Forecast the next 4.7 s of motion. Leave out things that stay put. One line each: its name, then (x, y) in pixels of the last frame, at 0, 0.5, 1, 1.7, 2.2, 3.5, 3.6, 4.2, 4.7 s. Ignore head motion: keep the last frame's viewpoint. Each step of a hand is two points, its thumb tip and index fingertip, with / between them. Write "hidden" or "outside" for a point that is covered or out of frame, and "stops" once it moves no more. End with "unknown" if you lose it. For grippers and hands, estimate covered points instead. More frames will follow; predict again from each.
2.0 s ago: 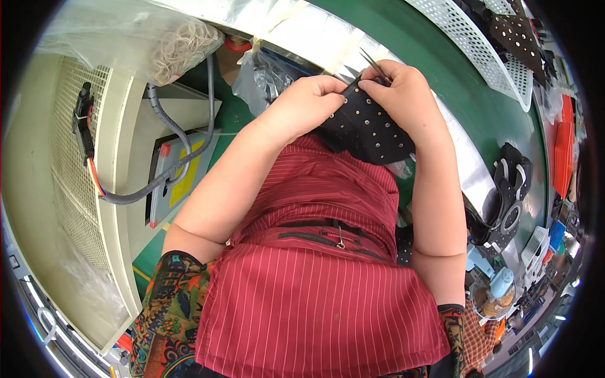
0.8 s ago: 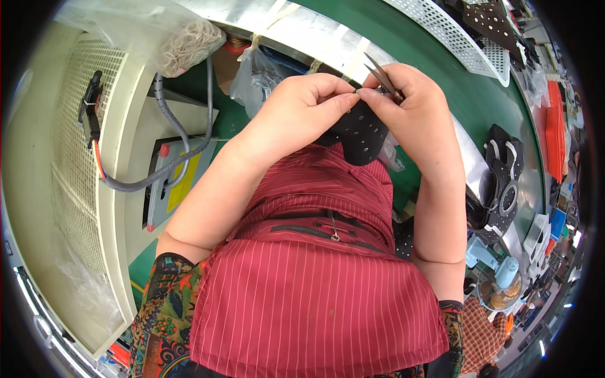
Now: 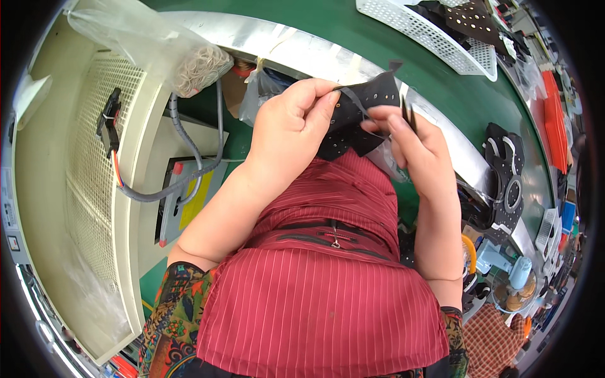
black studded fabric piece: (357, 113) (351, 112) (367, 95) (343, 72) (360, 107) (359, 121) stops
metal thread snips: (408, 115) (387, 108) (452, 148) (502, 182) (434, 124) (410, 97) (410, 99) (409, 95) (404, 98)
left hand: (333, 99)/(333, 87) (323, 87)/(321, 77) (322, 67)/(319, 56) (277, 44)/(278, 39) (327, 74)/(326, 62) (343, 95)/(351, 88) (342, 94)/(351, 87) (350, 97)/(358, 84) (348, 101)/(354, 86)
right hand: (387, 120)/(373, 117) (360, 121)/(361, 111) (444, 147)/(453, 141) (498, 185)/(510, 172) (410, 119)/(418, 104) (377, 100)/(379, 98) (377, 100)/(380, 99) (376, 101)/(372, 96) (374, 102)/(369, 92)

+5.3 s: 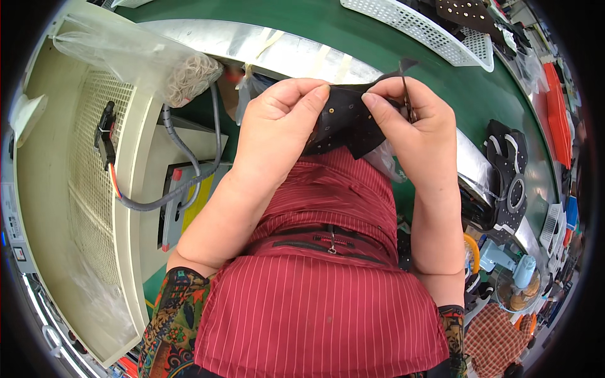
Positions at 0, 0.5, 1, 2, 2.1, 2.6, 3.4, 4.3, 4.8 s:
black studded fabric piece: (345, 118) (347, 118) (330, 127) (365, 111) (375, 110) (392, 116) (352, 139) (347, 126) (352, 114)
metal thread snips: (407, 96) (401, 91) (372, 100) (336, 133) (343, 130) (356, 135) (361, 125) (361, 92) (404, 87)
left hand: (323, 90)/(331, 86) (325, 97)/(329, 88) (314, 105)/(320, 93) (308, 141)/(321, 132) (315, 136)/(331, 127) (340, 154)/(357, 123) (338, 137)/(349, 128) (332, 91)/(338, 93) (339, 85)/(353, 83)
right hand: (371, 100)/(375, 99) (368, 95)/(373, 96) (355, 111)/(362, 105) (335, 146)/(338, 132) (339, 143)/(339, 125) (352, 147)/(351, 127) (358, 135)/(357, 122) (357, 94)/(360, 84) (381, 94)/(386, 93)

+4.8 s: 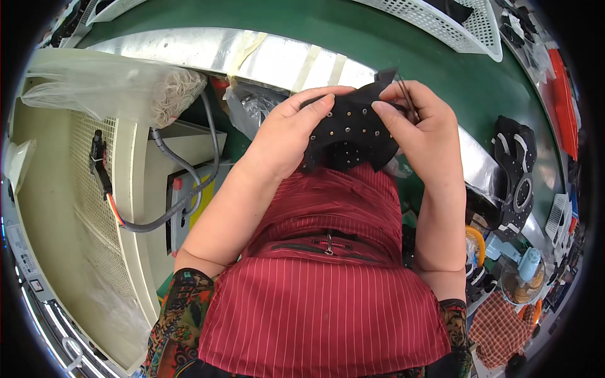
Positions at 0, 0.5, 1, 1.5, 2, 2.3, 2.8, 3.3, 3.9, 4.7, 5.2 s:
black studded fabric piece: (348, 130) (349, 132) (336, 141) (328, 166) (340, 162) (342, 163) (341, 164) (343, 169) (336, 166) (329, 167) (330, 162)
metal thread snips: (407, 98) (403, 98) (379, 107) (358, 137) (415, 131) (407, 119) (394, 117) (378, 129) (397, 128) (385, 146) (393, 134)
left hand: (332, 100)/(348, 92) (325, 103)/(352, 97) (316, 123)/(334, 110) (324, 157)/(338, 143) (333, 149)/(354, 124) (334, 153)/(355, 125) (326, 154)/(350, 129) (335, 159)/(343, 140) (346, 141)/(356, 128) (349, 138)/(363, 125) (348, 136)/(363, 121)
right hand: (380, 108)/(386, 105) (379, 104)/(383, 101) (363, 119)/(372, 119) (350, 150)/(358, 141) (388, 142)/(395, 124) (385, 131)/(393, 118) (374, 128)/(378, 122) (365, 143)/(375, 133) (383, 144)/(385, 119) (370, 156)/(371, 141) (378, 145)/(368, 129)

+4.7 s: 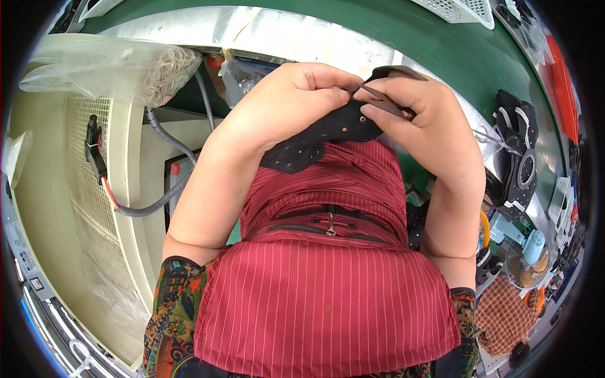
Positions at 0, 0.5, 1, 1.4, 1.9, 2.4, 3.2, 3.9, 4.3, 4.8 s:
black studded fabric piece: (329, 128) (328, 123) (339, 125) (345, 123) (337, 114) (346, 121) (364, 123) (374, 143) (352, 185) (376, 189)
metal thread snips: (386, 102) (393, 91) (403, 67) (398, 68) (449, 74) (393, 98) (436, 81) (516, 170) (367, 175) (430, 197)
left hand: (348, 97)/(362, 86) (347, 94)/(361, 82) (350, 104)/(362, 92) (353, 106)/(366, 86) (348, 77)/(349, 76) (360, 89)/(359, 81) (365, 108)/(362, 103) (310, 131)/(318, 121) (312, 181)/(328, 138) (312, 131)/(321, 119)
right hand: (371, 113)/(370, 98) (379, 102)/(366, 87) (384, 82)/(390, 81) (382, 83)/(387, 80) (421, 79)/(411, 65) (396, 105)/(394, 104) (389, 90)/(398, 62) (472, 151)/(508, 121) (381, 180)/(388, 163) (425, 220)/(443, 190)

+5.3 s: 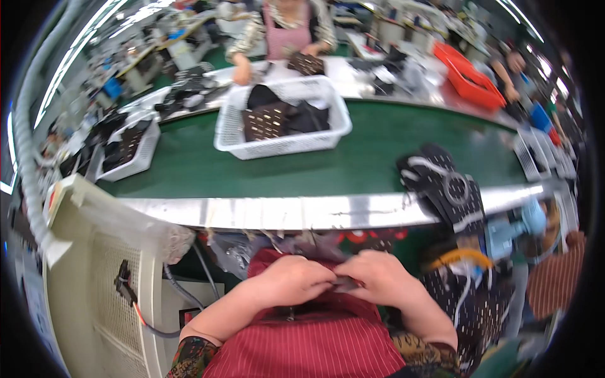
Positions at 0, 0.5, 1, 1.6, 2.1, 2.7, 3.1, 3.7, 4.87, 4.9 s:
black studded fabric piece: (340, 268) (378, 252) (467, 262) (499, 217) (439, 188) (412, 202) stops
metal thread snips: (344, 283) (394, 272) (490, 280) hidden hidden (346, 229) (284, 270) (329, 258) (281, 250) (280, 250)
roll of black tape: (456, 188) (456, 188) (452, 184) (354, 137) (265, 195) (222, 204) (132, 261) (104, 258) (92, 199) (91, 200)
left hand: (325, 287)/(331, 281) (338, 226)/(342, 221) (442, 201)/(451, 196) (340, 176)/(353, 156) (266, 229)/(267, 210) (225, 228)/(223, 209) (121, 280)/(121, 261) (94, 241)/(89, 230) (70, 197)/(72, 193) (71, 196)/(74, 192)
right hand: (345, 291)/(339, 273) (394, 276)/(383, 258) (477, 287)/(476, 272) (539, 212)/(534, 188) (473, 181)/(481, 171) (326, 236)/(323, 212) (278, 279)/(279, 273) (320, 265)/(320, 265) (268, 257)/(268, 260) (269, 257)/(269, 259)

